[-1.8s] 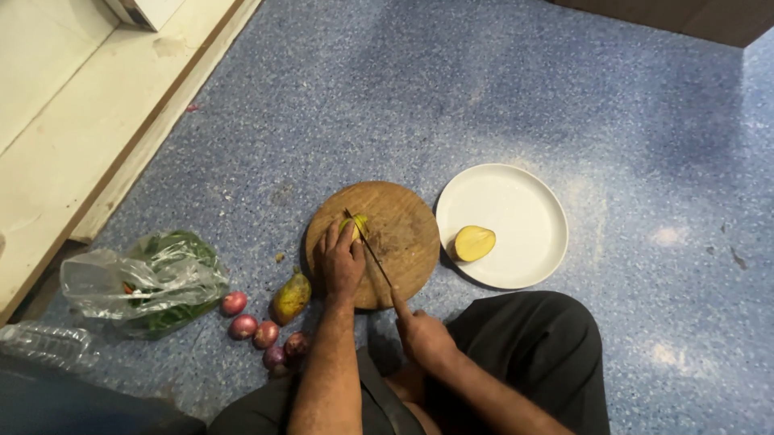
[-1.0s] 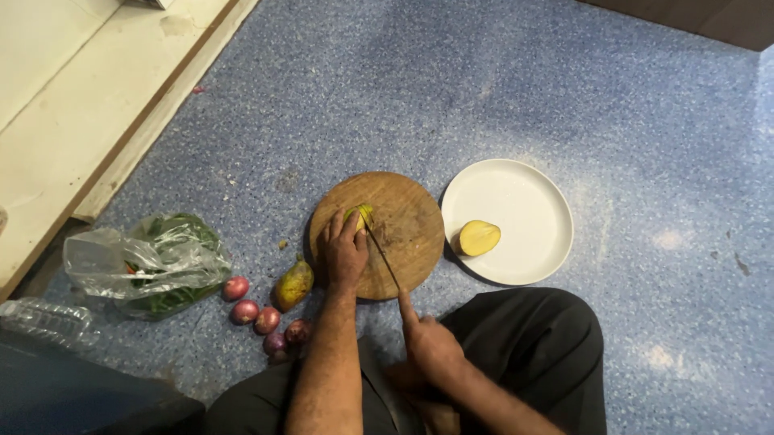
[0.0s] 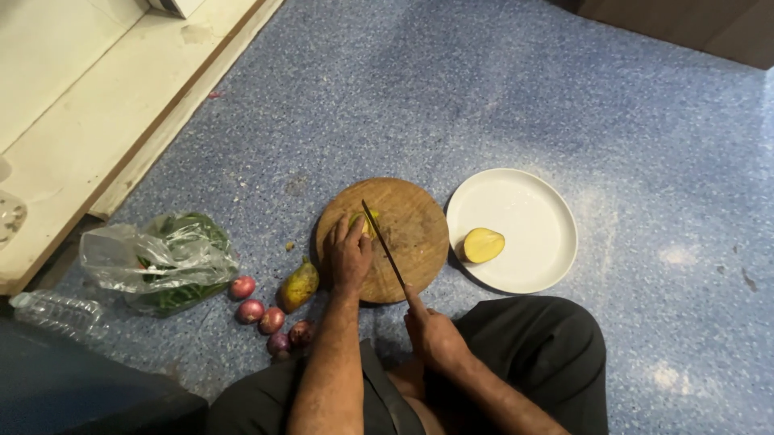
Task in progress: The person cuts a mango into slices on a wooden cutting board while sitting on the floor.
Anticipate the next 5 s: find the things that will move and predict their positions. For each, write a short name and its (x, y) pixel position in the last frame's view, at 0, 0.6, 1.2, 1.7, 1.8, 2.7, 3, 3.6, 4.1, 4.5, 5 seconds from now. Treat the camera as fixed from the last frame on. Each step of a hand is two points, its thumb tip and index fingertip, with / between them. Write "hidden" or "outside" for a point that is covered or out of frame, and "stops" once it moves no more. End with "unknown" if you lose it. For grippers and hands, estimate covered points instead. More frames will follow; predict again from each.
long kitchen knife: (392, 261) (389, 264) (386, 261) (372, 235) (373, 235) (377, 248) (389, 265) (384, 252) (399, 282) (399, 276) (413, 297)
right hand: (414, 331)/(412, 316) (412, 333)/(407, 309) (409, 332)/(409, 293) (397, 300)/(393, 259) (393, 298)/(393, 257) (401, 309)/(390, 273) (414, 337)/(410, 293) (407, 321)/(405, 280) (438, 360)/(426, 315) (425, 346)/(421, 303) (439, 376)/(436, 332)

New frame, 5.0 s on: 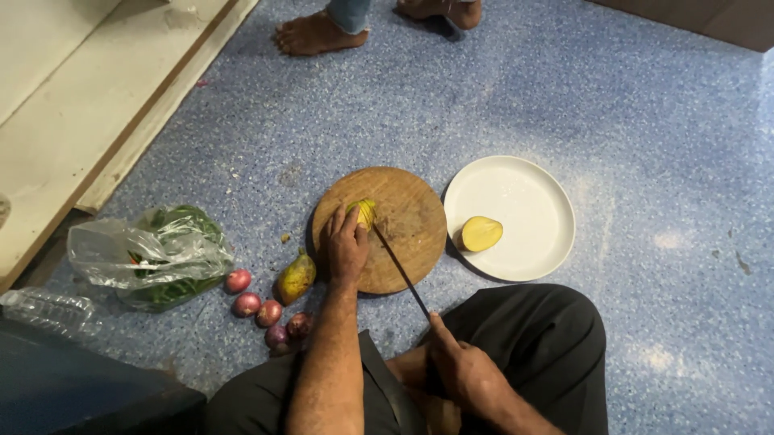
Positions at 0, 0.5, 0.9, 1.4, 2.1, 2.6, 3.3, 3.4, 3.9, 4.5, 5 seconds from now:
long kitchen knife: (410, 285) (389, 256) (388, 258) (383, 258) (382, 243) stops
right hand: (438, 363)/(433, 320) (412, 330)/(413, 289) (412, 333)/(410, 292) (409, 329)/(409, 290) (409, 315)/(402, 276) (406, 314)/(400, 283) (406, 315)/(404, 308) (407, 314)/(405, 308) (410, 318)/(408, 308) (409, 314)/(402, 298) (400, 309)/(402, 274)

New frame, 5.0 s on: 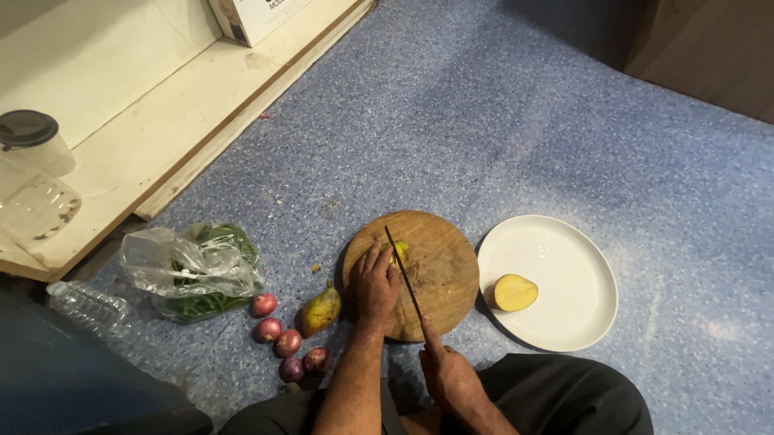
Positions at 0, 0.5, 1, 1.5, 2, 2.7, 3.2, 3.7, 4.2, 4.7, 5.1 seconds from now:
right hand: (424, 361)/(431, 324) (432, 360)/(425, 343) (427, 359)/(431, 321) unknown

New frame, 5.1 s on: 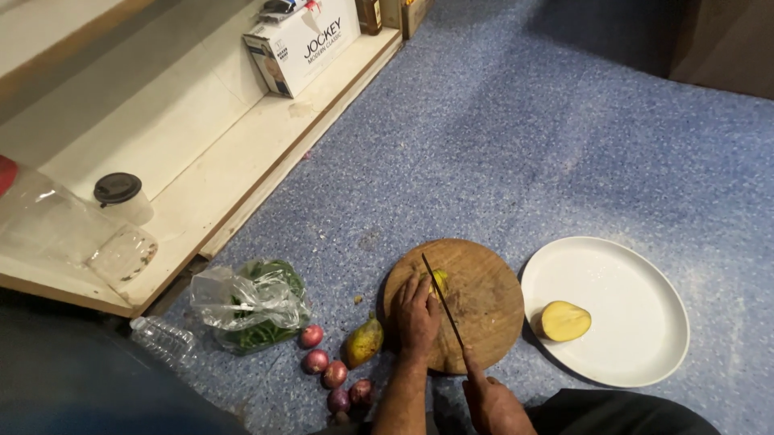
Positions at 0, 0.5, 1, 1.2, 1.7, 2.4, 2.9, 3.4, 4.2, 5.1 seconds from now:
long kitchen knife: (451, 318) (438, 293) (441, 308) (455, 339) (455, 333) (454, 325) (448, 308) (436, 291) (438, 302) (450, 314)
right hand: (469, 388)/(471, 349) (457, 363)/(443, 339) (460, 374)/(457, 339) (475, 414)/(473, 390) unknown

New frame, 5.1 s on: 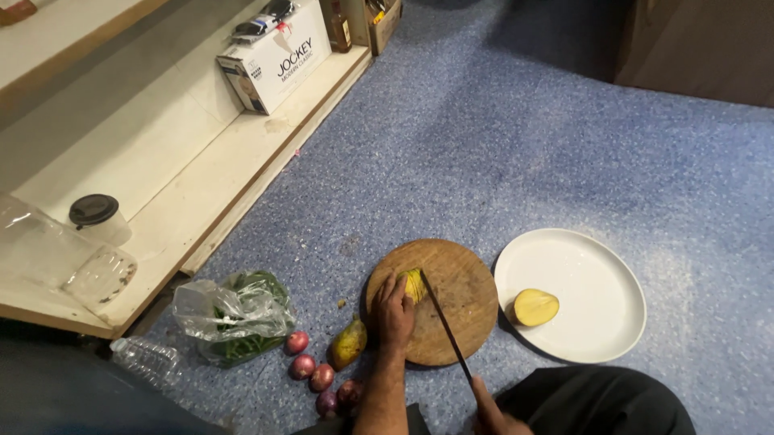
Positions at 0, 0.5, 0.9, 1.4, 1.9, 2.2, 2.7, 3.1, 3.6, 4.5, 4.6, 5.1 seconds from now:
long kitchen knife: (431, 314) (439, 320) (433, 322) (427, 313) (413, 289) (420, 311) (422, 318) (447, 346) (455, 338) (432, 320) (431, 319) (413, 289)

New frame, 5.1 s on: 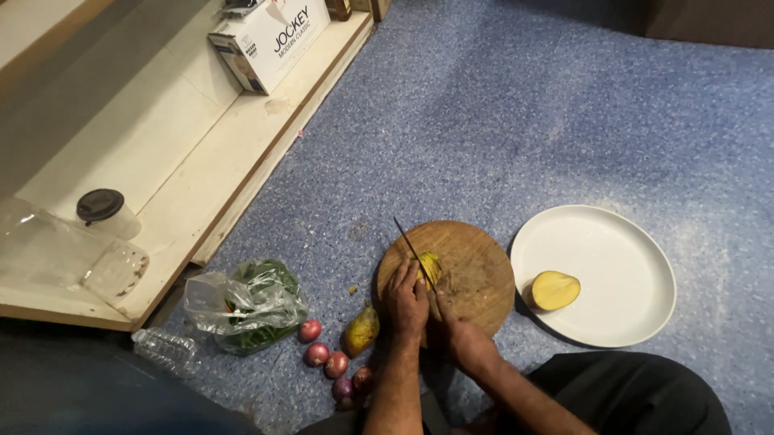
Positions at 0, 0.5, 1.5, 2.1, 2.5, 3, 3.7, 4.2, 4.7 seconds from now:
long kitchen knife: (426, 274) (441, 300) (478, 335) (446, 303) (444, 301) (443, 303) (442, 300) (426, 274) (443, 300)
right hand: (449, 336)/(442, 298) (466, 363)/(457, 324) (522, 419)/(507, 379) (480, 383)/(470, 357) (473, 378)/(465, 336) (474, 383)/(462, 345) (471, 371)/(466, 329) (459, 338)/(444, 301) (469, 370)/(466, 330)

